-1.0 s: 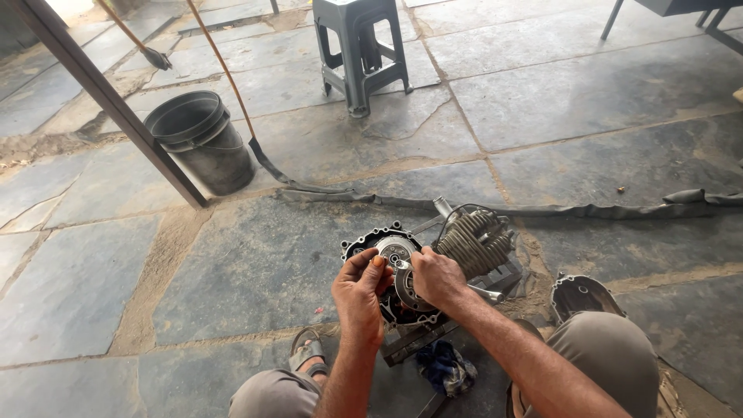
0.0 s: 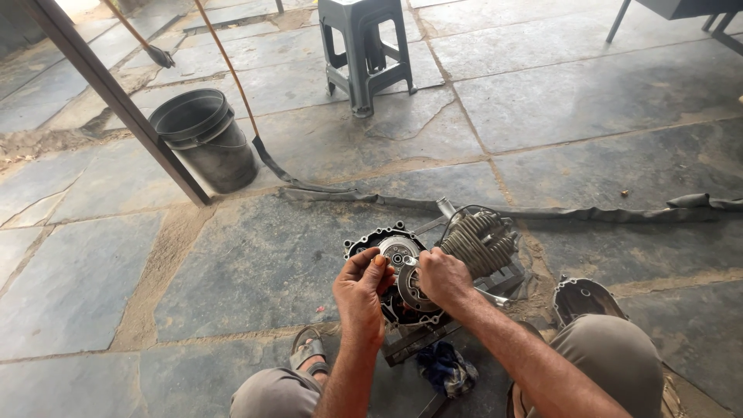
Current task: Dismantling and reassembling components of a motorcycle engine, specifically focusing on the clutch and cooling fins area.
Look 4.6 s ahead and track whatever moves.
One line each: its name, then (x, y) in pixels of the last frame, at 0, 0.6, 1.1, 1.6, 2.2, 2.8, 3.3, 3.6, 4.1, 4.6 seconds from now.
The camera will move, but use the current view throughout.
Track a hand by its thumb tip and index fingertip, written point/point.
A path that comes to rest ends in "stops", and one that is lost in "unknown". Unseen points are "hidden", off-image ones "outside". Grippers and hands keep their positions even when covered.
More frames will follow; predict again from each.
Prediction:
silver ring spanner: (456, 281) (451, 284) (453, 280) (453, 280) (456, 278) (470, 290) (476, 312) (479, 317) (476, 305) (463, 297)
left hand: (378, 258)/(378, 251) (378, 258)/(378, 251) (378, 259)/(378, 252) (378, 259)/(378, 252) (380, 261)/(381, 254) (396, 266)/(406, 271) (431, 281)/(436, 280) (436, 285)/(439, 287) (428, 285)/(432, 285) (429, 291)/(432, 296)
right hand: (421, 269)/(427, 266) (423, 276)/(423, 272) (420, 274)/(421, 273) (422, 275)/(423, 272) (433, 265)/(430, 268) (428, 268)/(432, 265) (441, 281)/(443, 278) (448, 285)/(449, 283) (440, 293)/(433, 283) (437, 297)/(433, 285)

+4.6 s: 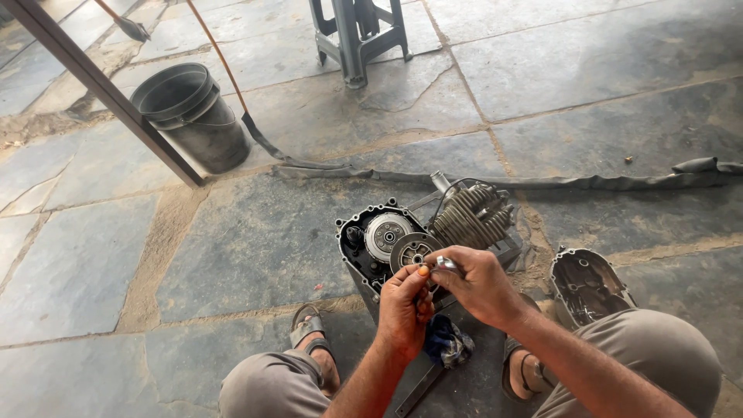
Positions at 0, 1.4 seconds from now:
silver ring spanner: (457, 274) (474, 287)
left hand: (423, 269)/(426, 274) (386, 280)/(397, 279)
right hand: (431, 275)/(426, 263) (455, 276)/(453, 270)

